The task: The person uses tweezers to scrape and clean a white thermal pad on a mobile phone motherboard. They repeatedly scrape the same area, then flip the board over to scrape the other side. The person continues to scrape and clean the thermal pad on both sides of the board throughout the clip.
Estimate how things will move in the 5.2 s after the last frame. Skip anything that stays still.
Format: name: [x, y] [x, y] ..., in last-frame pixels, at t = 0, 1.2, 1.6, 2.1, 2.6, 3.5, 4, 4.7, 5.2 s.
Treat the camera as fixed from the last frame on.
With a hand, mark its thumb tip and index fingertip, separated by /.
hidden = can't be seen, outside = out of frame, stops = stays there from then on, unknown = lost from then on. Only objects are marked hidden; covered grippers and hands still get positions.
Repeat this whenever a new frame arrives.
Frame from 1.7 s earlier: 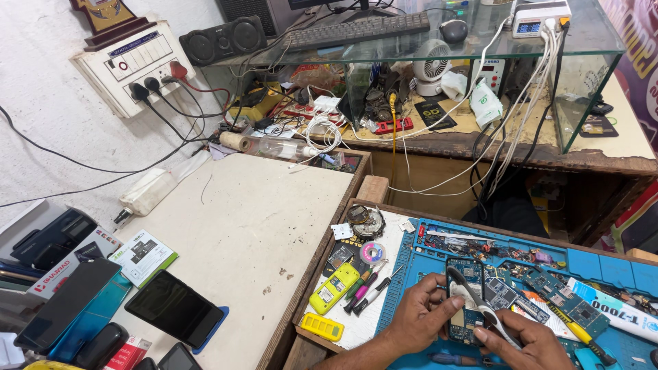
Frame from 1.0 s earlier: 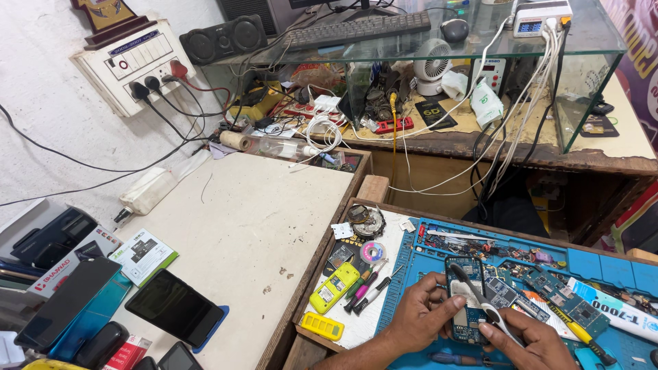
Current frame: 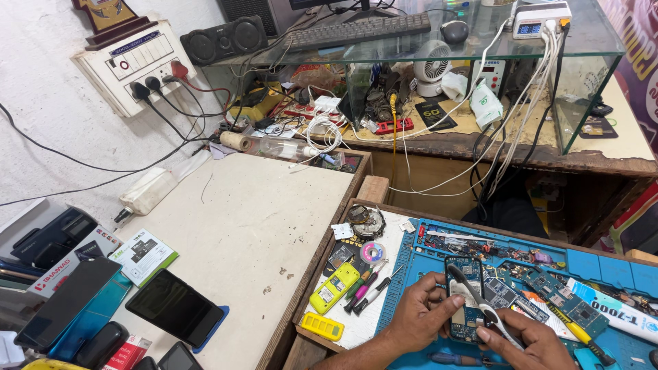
opened phone with exposed blue motherboard: [466, 300] [448, 279] [454, 296] [427, 269] [462, 298] [426, 266] [424, 268] [427, 269] [417, 261]
black and white toothbrush-like cleaning tool: [485, 307] [501, 290] [492, 297] [487, 303] [521, 296] [490, 291] [481, 296] [475, 296] [482, 292]
left hand: [457, 299]/[457, 289] [439, 279]/[441, 272] [447, 289]/[452, 281] [431, 271]/[438, 267] [466, 306]/[474, 294] [429, 274]/[437, 268] [426, 272]/[436, 264] [428, 273]/[437, 266] [420, 266]/[431, 264]
right hand: [483, 330]/[484, 323] [513, 311]/[509, 314] [500, 315]/[500, 292] [498, 324]/[499, 300] [508, 318]/[503, 301] [502, 320]/[498, 286] [491, 321]/[489, 288] [487, 330]/[484, 294] [492, 321]/[489, 286]

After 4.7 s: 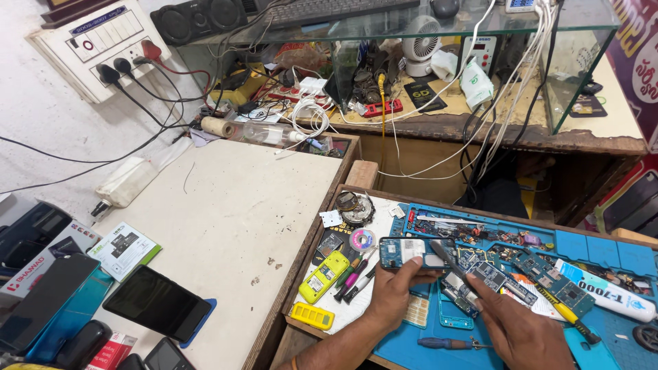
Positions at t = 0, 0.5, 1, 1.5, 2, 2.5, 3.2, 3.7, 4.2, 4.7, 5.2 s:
opened phone with exposed blue motherboard: [416, 254] [406, 246] [401, 240] [401, 243] [405, 242] [417, 252] [404, 243] [399, 240] [409, 247] stops
black and white toothbrush-like cleaning tool: [464, 279] [471, 275] [466, 280] [470, 277] [467, 279] [470, 277] [475, 276] [465, 283] [477, 277] [465, 285] [458, 288]
left hand: [417, 258]/[426, 250] [409, 251]/[420, 249] [402, 245]/[418, 248] [402, 244]/[417, 247] [405, 246]/[420, 249] [418, 254]/[430, 259] [404, 245]/[420, 251] [400, 242]/[414, 246] [410, 248]/[424, 251] [406, 247]/[419, 249] [411, 250]/[425, 254]
right hand: [476, 312]/[472, 277] [481, 303]/[478, 268] [479, 308]/[475, 275] [480, 303]/[476, 270] [481, 308]/[475, 274] [481, 305]/[476, 271] [483, 304]/[480, 272] [479, 313]/[473, 279] [485, 302]/[481, 268] [479, 313]/[473, 278] [474, 318]/[466, 286]

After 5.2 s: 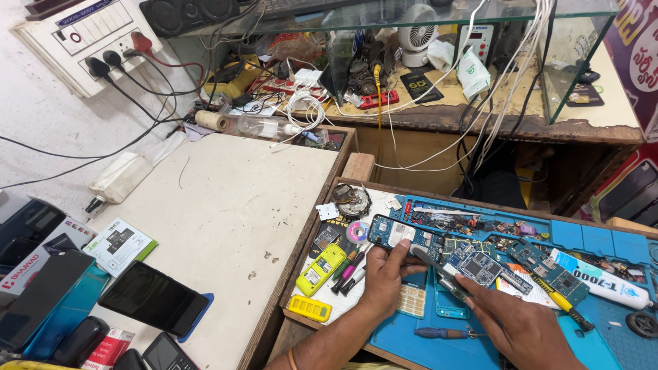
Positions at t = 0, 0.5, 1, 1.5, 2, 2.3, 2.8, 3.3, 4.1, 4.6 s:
opened phone with exposed blue motherboard: [405, 237] [398, 235] [393, 232] [400, 237] [399, 239] [428, 260] [442, 274] [430, 272] [397, 245] [393, 243]
black and white toothbrush-like cleaning tool: [452, 280] [471, 267] [461, 276] [473, 268] [465, 277] [472, 281] [457, 294] [456, 284] [445, 283] [459, 281]
left hand: [406, 242]/[419, 246] [398, 237]/[413, 240] [393, 233]/[408, 239] [400, 239]/[413, 240] [400, 242]/[412, 241] [427, 262]/[434, 264] [442, 284]/[448, 284] [429, 280]/[434, 263] [397, 249]/[406, 251] [384, 242]/[396, 246]
right hand: [468, 309]/[460, 277] [478, 295]/[475, 262] [475, 305]/[468, 270] [479, 294]/[477, 264] [479, 304]/[473, 272] [483, 303]/[477, 269] [475, 318]/[461, 284] [472, 314]/[464, 273] [468, 318]/[454, 283] [479, 312]/[467, 277]

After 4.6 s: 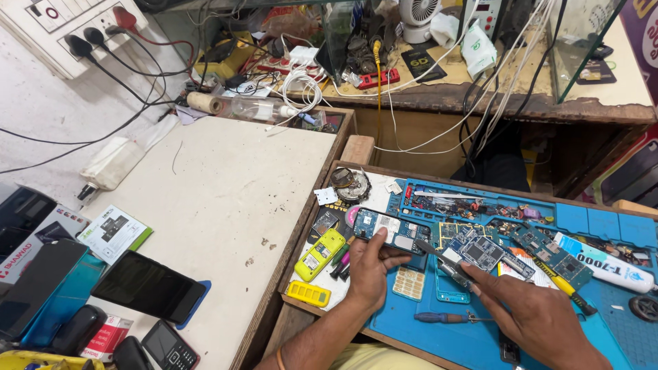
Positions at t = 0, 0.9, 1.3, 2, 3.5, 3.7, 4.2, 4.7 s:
opened phone with exposed blue motherboard: [392, 231] [391, 237] [393, 237] [397, 241] [388, 237] [391, 239] [397, 244] [389, 238]
left hand: [383, 230]/[395, 234] [394, 236]/[389, 223] [396, 237]/[398, 230] [400, 241]/[400, 231] [390, 235]/[393, 225] [394, 238]/[397, 228] [400, 244]/[404, 235] [391, 235]/[398, 235]
right hand: [478, 299]/[466, 264] [473, 297]/[462, 262] [481, 293]/[470, 256] [479, 289]/[471, 250] [479, 292]/[468, 256] [478, 289]/[469, 253] [478, 293]/[469, 257] [472, 301]/[460, 267]

